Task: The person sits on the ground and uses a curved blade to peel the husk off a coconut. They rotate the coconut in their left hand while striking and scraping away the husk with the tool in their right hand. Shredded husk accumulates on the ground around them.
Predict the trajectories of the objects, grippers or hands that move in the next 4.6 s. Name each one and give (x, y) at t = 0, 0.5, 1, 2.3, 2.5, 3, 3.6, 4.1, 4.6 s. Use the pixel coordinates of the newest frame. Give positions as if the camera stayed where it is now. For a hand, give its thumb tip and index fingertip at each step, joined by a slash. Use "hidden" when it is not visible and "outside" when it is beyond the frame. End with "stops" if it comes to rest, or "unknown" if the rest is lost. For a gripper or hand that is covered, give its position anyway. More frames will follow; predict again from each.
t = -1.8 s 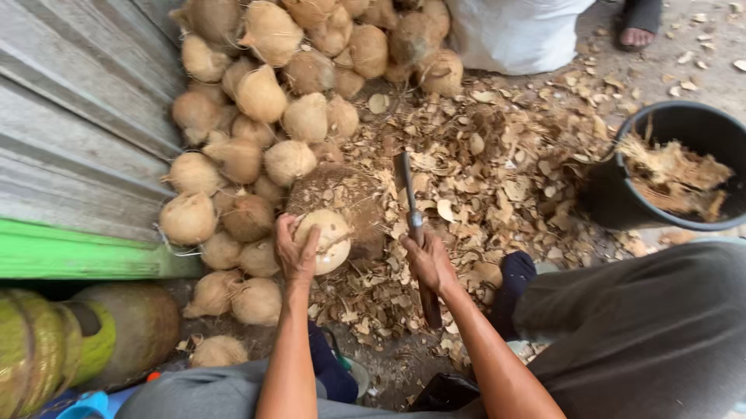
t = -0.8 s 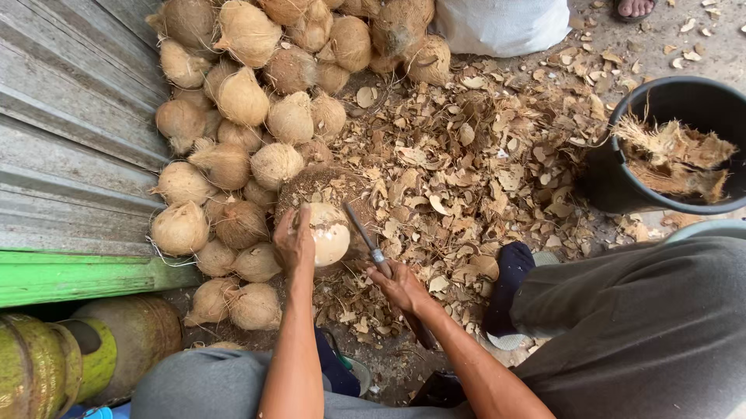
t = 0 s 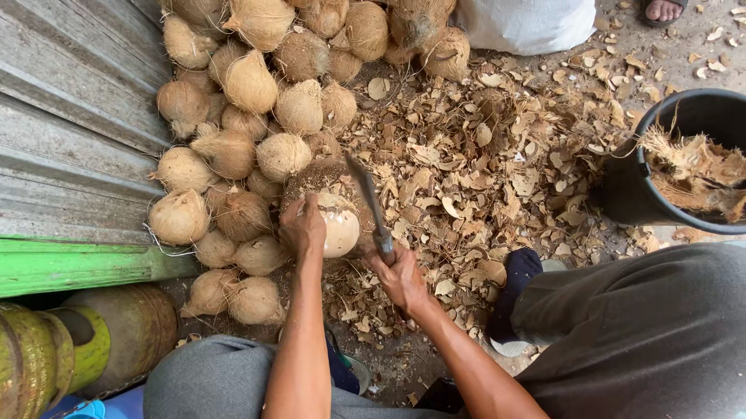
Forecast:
pale partly shelled coconut: (328, 226) (332, 225) (327, 223) (327, 228) (328, 224) (324, 227) (324, 230) (328, 227) (331, 242)
machete with wooden handle: (384, 242) (380, 242) (376, 242) (386, 253) (384, 234) (380, 248) (382, 248) (380, 253) (383, 266)
left hand: (313, 193)/(307, 204) (318, 190)/(314, 201) (315, 200)/(315, 211) (311, 196)/(304, 201) (313, 197)/(304, 201) (304, 200)/(302, 203) (305, 199)/(303, 209) (312, 194)/(304, 201) (330, 209)/(307, 207)
right hand: (373, 248)/(377, 263) (370, 246)/(369, 255) (365, 261)/(375, 272) (370, 258)/(370, 265) (368, 259)/(380, 273) (370, 257)/(373, 267) (366, 260)/(369, 268) (366, 263)/(370, 275) (371, 282)/(390, 288)

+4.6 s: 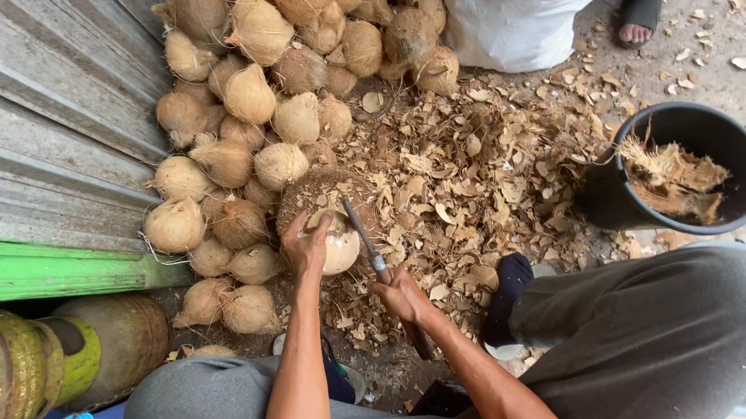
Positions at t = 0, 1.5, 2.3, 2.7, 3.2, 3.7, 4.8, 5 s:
pale partly shelled coconut: (329, 242) (324, 249) (324, 243) (321, 241) (318, 237) (315, 243) (329, 229) (328, 227)
machete with wooden handle: (380, 265) (381, 269) (376, 257) (379, 253) (384, 250) (380, 254) (381, 247) (390, 236)
left hand: (328, 210)/(304, 209) (304, 220)/(299, 221) (305, 216)/(300, 225) (299, 210)/(300, 222) (294, 219)/(286, 228) (288, 222)/(279, 214) (310, 196)/(310, 201) (308, 200)/(309, 206)
right hand: (368, 282)/(386, 287) (374, 288)/(378, 293) (366, 268)/(377, 280) (368, 268)/(379, 280) (374, 270)/(383, 276) (375, 265)/(384, 269) (365, 257)/(367, 267) (374, 254)/(370, 261)

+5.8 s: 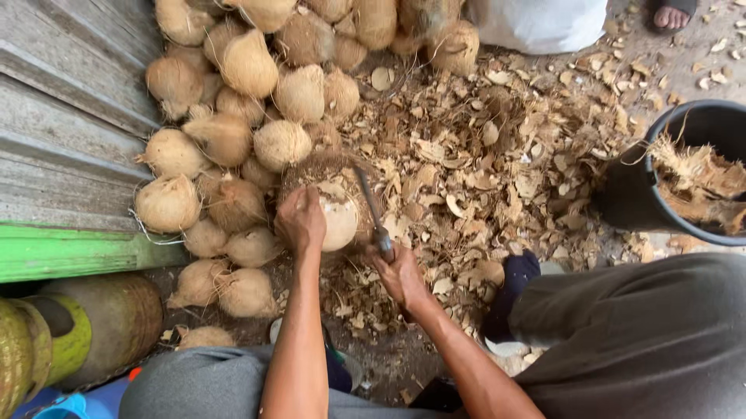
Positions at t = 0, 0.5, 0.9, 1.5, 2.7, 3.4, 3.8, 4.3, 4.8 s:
left hand: (310, 185)/(310, 189) (305, 199)/(304, 201) (311, 198)/(300, 198) (317, 197)/(297, 194) (318, 204)/(296, 202) (314, 207)/(296, 199) (313, 203)/(299, 200) (301, 204)/(289, 201) (292, 207)/(289, 201)
right hand: (372, 250)/(377, 260) (368, 258)/(373, 263) (364, 254)/(376, 269) (368, 265)/(379, 277) (372, 258)/(384, 265) (376, 258)/(372, 254) (372, 252)/(376, 263) (366, 242)/(374, 255) (370, 259)/(384, 271)

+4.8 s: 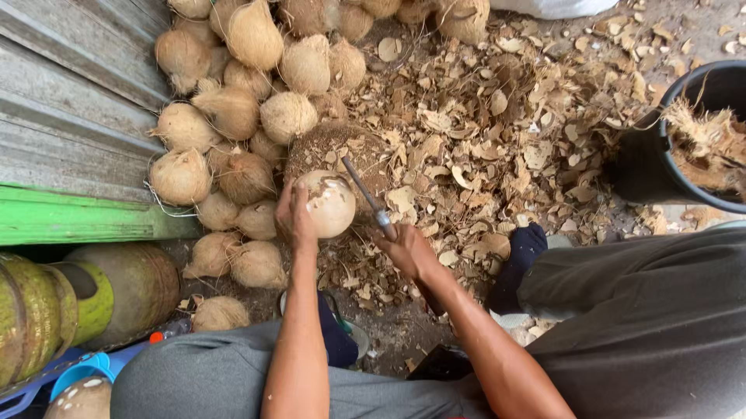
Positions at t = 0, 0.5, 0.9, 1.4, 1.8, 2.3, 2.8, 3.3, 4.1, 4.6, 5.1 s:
pale partly shelled coconut: (323, 204) (322, 202) (323, 196) (317, 214) (313, 215) (320, 205) (319, 201) (324, 200) (322, 194) (324, 202) (327, 186)
machete with wooden handle: (384, 221) (388, 220) (385, 228) (377, 235) (372, 234) (375, 231) (370, 234) (379, 229) (381, 222) (379, 225) (383, 205)
left hand: (296, 189)/(293, 183) (294, 185)/(299, 184) (305, 173)/(287, 179) (333, 210)/(298, 187) (294, 190)/(283, 193) (309, 176)/(294, 184) (323, 174)/(294, 183) (317, 171)/(289, 180) (301, 173)/(296, 174) (302, 168)/(312, 184) (307, 160)/(315, 178)
right hand: (375, 241)/(388, 254) (381, 229)/(387, 243) (373, 243)/(385, 253) (370, 251)/(374, 257) (369, 251)/(375, 258) (372, 245)/(378, 257) (360, 251)/(366, 260) (373, 241)/(377, 252) (369, 230)/(383, 241) (361, 225)/(381, 245) (367, 229)/(372, 243)

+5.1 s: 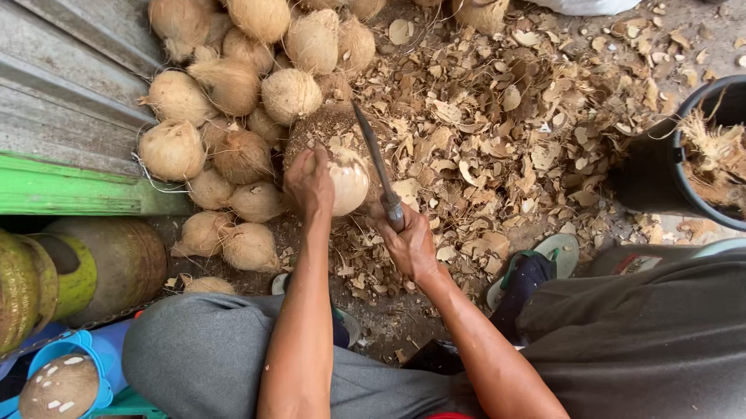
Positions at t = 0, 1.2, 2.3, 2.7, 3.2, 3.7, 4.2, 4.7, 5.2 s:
pale partly shelled coconut: (336, 182) (333, 193) (333, 198) (329, 196) (327, 199) (325, 205) (336, 199) (336, 188) (334, 181)
machete with wooden handle: (392, 205) (395, 221) (383, 231) (388, 223) (386, 228) (389, 226) (391, 228) (386, 211) (383, 197)
left hand: (317, 154)/(323, 172) (319, 174)/(307, 171) (341, 166)/(311, 162) (323, 176)/(294, 169) (325, 178)/(302, 173) (314, 177)/(300, 177) (324, 157)/(322, 166) (323, 156)/(326, 168) (319, 155)/(326, 175)
right hand: (374, 229)/(378, 243) (380, 238)/(376, 243) (373, 237)/(379, 247) (372, 248)/(382, 250) (373, 240)/(380, 251) (374, 242)/(393, 257) (377, 231)/(383, 246) (376, 229)/(377, 239) (377, 227)/(380, 237)

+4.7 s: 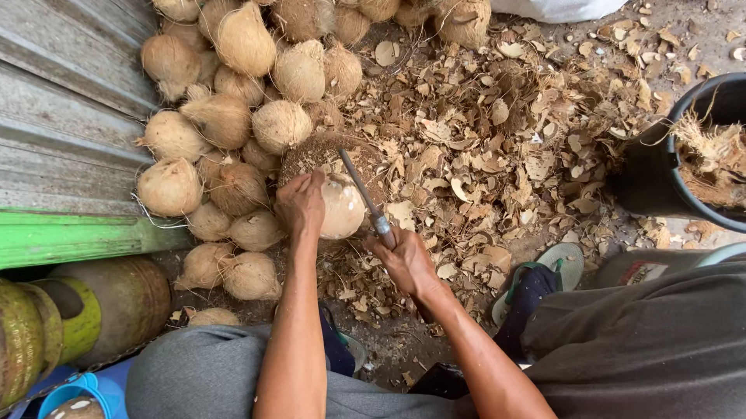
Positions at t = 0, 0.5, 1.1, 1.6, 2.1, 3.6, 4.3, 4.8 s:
pale partly shelled coconut: (332, 206) (329, 199) (329, 206) (330, 208) (316, 212) (331, 212) (332, 203) (342, 200)
machete with wooden handle: (382, 227) (379, 212) (384, 232) (386, 237) (386, 230) (384, 241) (389, 235) (391, 226)
left hand: (317, 175)/(321, 187) (313, 174)/(321, 194) (311, 173)/(317, 186) (307, 162)/(313, 173) (330, 206)/(288, 188) (314, 181)/(319, 189) (318, 174)/(312, 175) (334, 173)/(333, 174)

